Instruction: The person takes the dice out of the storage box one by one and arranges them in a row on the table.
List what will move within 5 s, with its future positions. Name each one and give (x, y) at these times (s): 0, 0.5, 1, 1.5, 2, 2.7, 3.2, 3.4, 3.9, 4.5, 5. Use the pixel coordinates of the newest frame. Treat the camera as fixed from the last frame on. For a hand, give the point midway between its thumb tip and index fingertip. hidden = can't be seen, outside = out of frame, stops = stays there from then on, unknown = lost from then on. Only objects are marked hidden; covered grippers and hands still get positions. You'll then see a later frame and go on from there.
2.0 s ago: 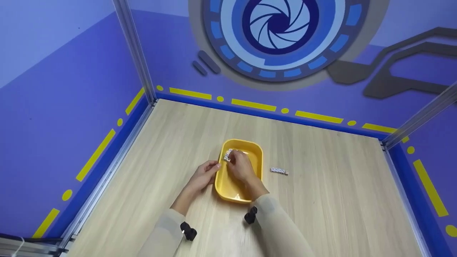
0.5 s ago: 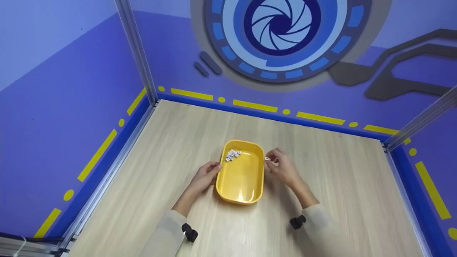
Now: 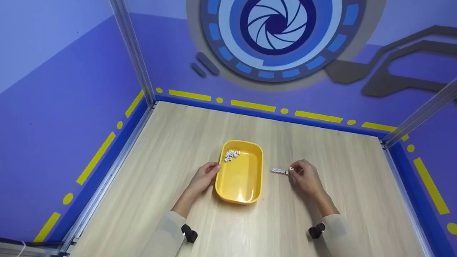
small white die: hidden hidden hidden hidden hidden hidden hidden (226, 162) (256, 151) (298, 167) (297, 174)
right hand: (292, 172) (293, 176) (292, 176) (288, 169) (249, 154) (229, 162) (228, 165) (227, 164) (257, 155) (299, 170) (299, 177)

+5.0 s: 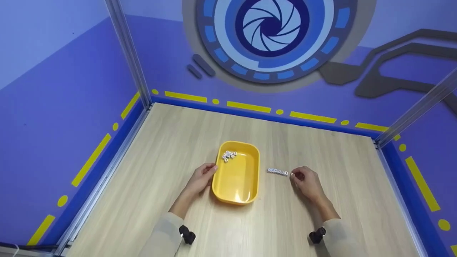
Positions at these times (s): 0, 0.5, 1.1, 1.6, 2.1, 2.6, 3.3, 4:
right hand: (294, 177) (292, 177) (291, 177) (290, 170) (248, 163) (232, 157) (227, 162) (229, 164)

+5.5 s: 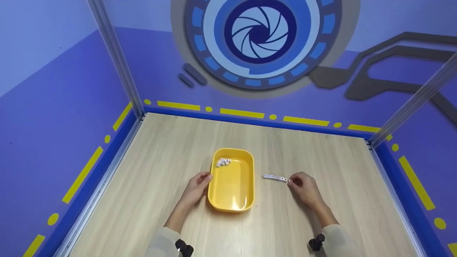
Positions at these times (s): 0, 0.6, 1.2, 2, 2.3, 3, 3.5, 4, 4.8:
right hand: (291, 183) (291, 184) (290, 183) (288, 182) (288, 182) (249, 159) (230, 158) (229, 162) (229, 168)

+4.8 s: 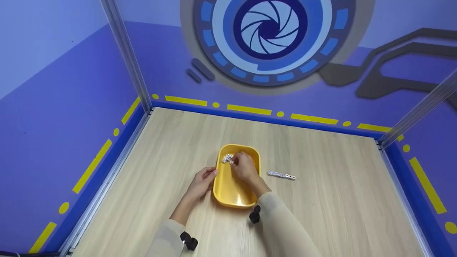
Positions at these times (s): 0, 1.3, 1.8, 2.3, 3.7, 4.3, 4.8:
small white die: hidden (294, 167) (300, 179) stops
right hand: (235, 164) (296, 170) (302, 181) (299, 181) (249, 155) (231, 158) (230, 162)

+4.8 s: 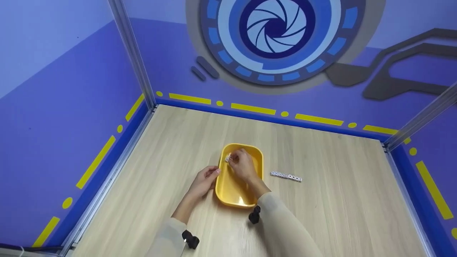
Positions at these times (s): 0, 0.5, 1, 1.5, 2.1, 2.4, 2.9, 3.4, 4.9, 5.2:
small white die: hidden hidden hidden hidden (234, 161) (260, 158) (303, 167) (308, 180) (303, 180) (303, 180)
left hand: (222, 171) (222, 171) (223, 169) (225, 162) (225, 165) stops
right hand: (233, 161) (234, 164) (233, 165) (233, 165) (236, 164) (262, 161) (305, 171) (310, 183) (303, 183) (304, 183)

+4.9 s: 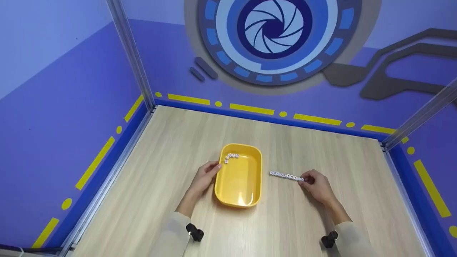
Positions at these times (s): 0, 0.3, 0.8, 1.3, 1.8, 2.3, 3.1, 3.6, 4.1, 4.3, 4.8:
small white die: hidden hidden hidden hidden hidden (226, 161) (224, 164) (252, 159) (299, 171) (307, 177) (307, 181)
right hand: (302, 182) (303, 182) (288, 164) (239, 158) (229, 162) (229, 164) (228, 164) (254, 161) (301, 174) (309, 180) (308, 183)

